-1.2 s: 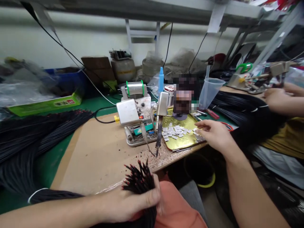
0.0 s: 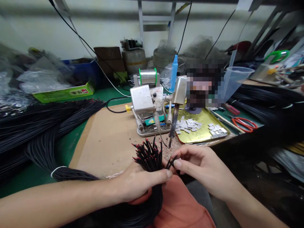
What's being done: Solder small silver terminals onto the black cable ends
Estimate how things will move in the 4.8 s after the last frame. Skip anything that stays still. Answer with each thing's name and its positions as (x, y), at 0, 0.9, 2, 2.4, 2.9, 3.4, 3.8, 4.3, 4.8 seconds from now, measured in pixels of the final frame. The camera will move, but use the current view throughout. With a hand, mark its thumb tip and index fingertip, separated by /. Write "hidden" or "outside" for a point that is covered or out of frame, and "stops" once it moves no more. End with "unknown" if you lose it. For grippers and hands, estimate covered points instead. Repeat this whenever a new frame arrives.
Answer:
bundle of black cables: (154, 195) (152, 195) (154, 185) stops
left hand: (173, 172)/(170, 176) (174, 171)/(172, 168) (164, 155)/(166, 150) (164, 155)/(166, 150) (164, 155)/(165, 150) (166, 156)/(166, 151) stops
right hand: (173, 162)/(171, 159) (176, 165)/(175, 167) (173, 147)/(174, 142) (172, 148)/(174, 143) (172, 148)/(174, 144) (172, 148)/(174, 144) (172, 150)/(176, 146) stops

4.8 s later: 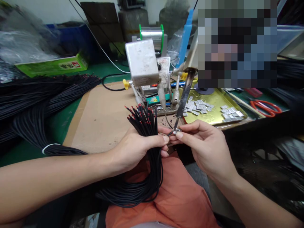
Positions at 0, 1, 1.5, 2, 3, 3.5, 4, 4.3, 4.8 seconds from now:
bundle of black cables: (155, 170) (155, 170) (155, 170) (155, 171) (159, 186) (162, 191) (158, 187) (157, 183) (156, 182)
small silver terminal: (176, 132) (175, 132) (175, 132) (175, 133) (188, 158) (197, 175) stops
left hand: (171, 139)/(171, 133) (170, 139)/(170, 132) (170, 139)/(171, 132) (171, 140)/(171, 133) (188, 159)/(182, 164) (188, 169)/(182, 174) (183, 159)/(179, 160) (181, 153)/(175, 162) (179, 155)/(175, 159)
right hand: (178, 133)/(181, 129) (178, 133)/(181, 129) (178, 133)/(181, 129) (179, 134)/(181, 130) (195, 158)/(185, 149) (179, 161)/(179, 156) (182, 150)/(185, 151) (182, 149)/(180, 149) (179, 152)/(180, 151)

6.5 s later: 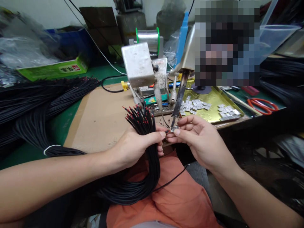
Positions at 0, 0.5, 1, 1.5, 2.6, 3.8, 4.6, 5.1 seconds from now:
bundle of black cables: (153, 168) (152, 167) (152, 167) (152, 167) (153, 168) (153, 170) (150, 181) (151, 189)
small silver terminal: (187, 165) (187, 165) (186, 165) (186, 165) (187, 166) (186, 167) (190, 171) (194, 175)
small silver terminal: (173, 129) (172, 130) (172, 129) (172, 130) (172, 131) (172, 133) (177, 151) (194, 178)
left hand: (167, 134)/(168, 130) (167, 134)/(168, 131) (168, 133)/(167, 130) (169, 134)/(166, 130) (169, 136)/(168, 132) (171, 137)/(169, 133) (175, 149)/(175, 155) (182, 160)/(181, 166)
right hand: (175, 129)/(178, 124) (174, 130)/(179, 125) (176, 129)/(180, 125) (175, 130)/(179, 126) (174, 133)/(179, 129) (174, 134)/(179, 131) (181, 153)/(182, 151) (174, 144)/(175, 142)

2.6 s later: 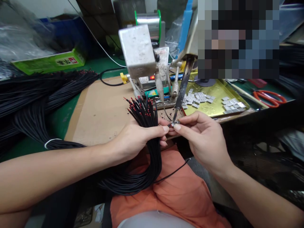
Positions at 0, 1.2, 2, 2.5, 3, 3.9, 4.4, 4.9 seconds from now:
bundle of black cables: (154, 161) (154, 163) (152, 174) (152, 182) (152, 172) (150, 176) (151, 176) (151, 171)
small silver terminal: (189, 159) (188, 160) (193, 163) (196, 168) (191, 169) (191, 169) (195, 169) (192, 167)
small silver terminal: (174, 125) (174, 126) (179, 144) (196, 170) (191, 171) (191, 171) (195, 171) (192, 169)
left hand: (171, 130)/(169, 126) (173, 130)/(171, 127) (177, 143)/(177, 148) (185, 153)/(182, 159) (173, 131)/(171, 139) (178, 140)/(174, 144) (182, 146)/(174, 149) (173, 138)/(173, 133)
right hand: (176, 126)/(181, 122) (175, 127)/(181, 124) (183, 146)/(184, 144) (177, 137)/(177, 135) (224, 145)/(234, 147) (179, 138)/(177, 138) (175, 138)/(175, 142) (196, 106)/(195, 106)

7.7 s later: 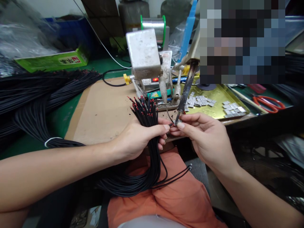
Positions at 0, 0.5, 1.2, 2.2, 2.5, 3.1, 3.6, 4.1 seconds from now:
bundle of black cables: (154, 161) (154, 162) (154, 163) (154, 163) (155, 166) (157, 179) (157, 174) (157, 175)
small silver terminal: (190, 165) (191, 165) (192, 166) (192, 167) (194, 167) (199, 171) stops
small silver terminal: (190, 167) (191, 167) (192, 168) (192, 169) (194, 169) (200, 173) stops
small silver terminal: (176, 124) (177, 124) (176, 126) (175, 127) (177, 129) (198, 171) stops
left hand: (171, 128)/(171, 125) (173, 128)/(170, 125) (173, 131)/(171, 127) (173, 131)/(171, 127) (176, 134)/(174, 130) (190, 156)/(183, 167) (183, 148)/(181, 152) (183, 150)/(181, 153)
right hand: (179, 124)/(181, 119) (181, 124)/(182, 119) (179, 125)/(182, 122) (179, 128)/(182, 124) (177, 131)/(183, 127) (177, 145)/(175, 139) (190, 145)/(188, 148) (191, 142)/(187, 139)

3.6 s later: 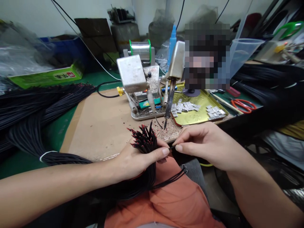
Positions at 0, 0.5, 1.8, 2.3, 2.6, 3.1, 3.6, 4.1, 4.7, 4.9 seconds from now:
bundle of black cables: (149, 177) (149, 178) (145, 171) (144, 168) stops
small silver terminal: (185, 168) (185, 169) (180, 167) (177, 166) stops
small silver terminal: (186, 170) (186, 171) (181, 170) (178, 168) stops
small silver terminal: (185, 170) (185, 170) (180, 168) (177, 167) stops
left hand: (171, 151)/(170, 155) (170, 153)/(169, 155) (163, 140)/(163, 134) (161, 136)/(160, 132) (161, 135)/(160, 131) (163, 136)/(162, 132) (163, 138)/(161, 133) stops
right hand: (177, 148)/(175, 150) (177, 145)/(174, 142) (171, 131)/(171, 126) (167, 129)/(170, 126) (167, 129)/(169, 125) (167, 129)/(170, 125) (167, 131)/(170, 126) (166, 133)/(170, 128) stops

